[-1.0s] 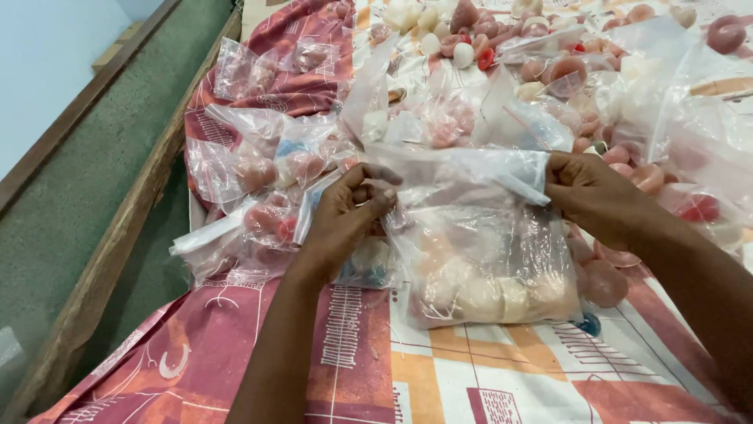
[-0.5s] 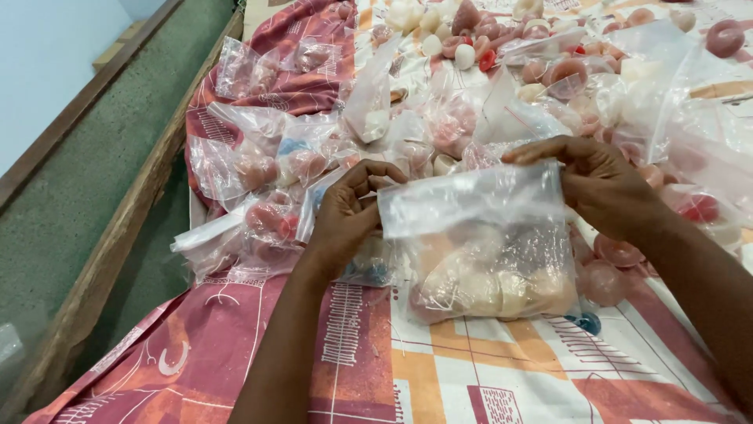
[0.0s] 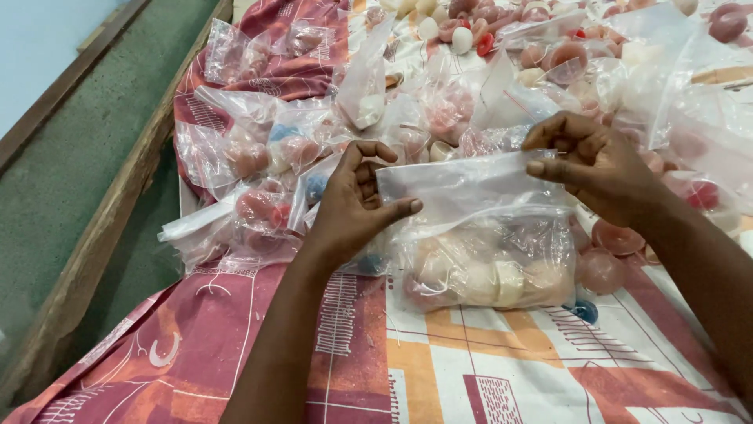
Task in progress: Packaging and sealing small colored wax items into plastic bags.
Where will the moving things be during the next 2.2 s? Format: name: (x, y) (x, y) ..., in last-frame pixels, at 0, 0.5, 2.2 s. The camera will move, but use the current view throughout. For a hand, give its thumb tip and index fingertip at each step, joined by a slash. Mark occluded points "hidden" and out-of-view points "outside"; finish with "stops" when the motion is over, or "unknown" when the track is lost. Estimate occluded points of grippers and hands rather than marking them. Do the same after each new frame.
left hand: (414, 199)/(395, 164) (389, 217)/(402, 203) (317, 389)/(317, 345)
right hand: (544, 161)/(531, 155) (534, 190)/(514, 182) unknown

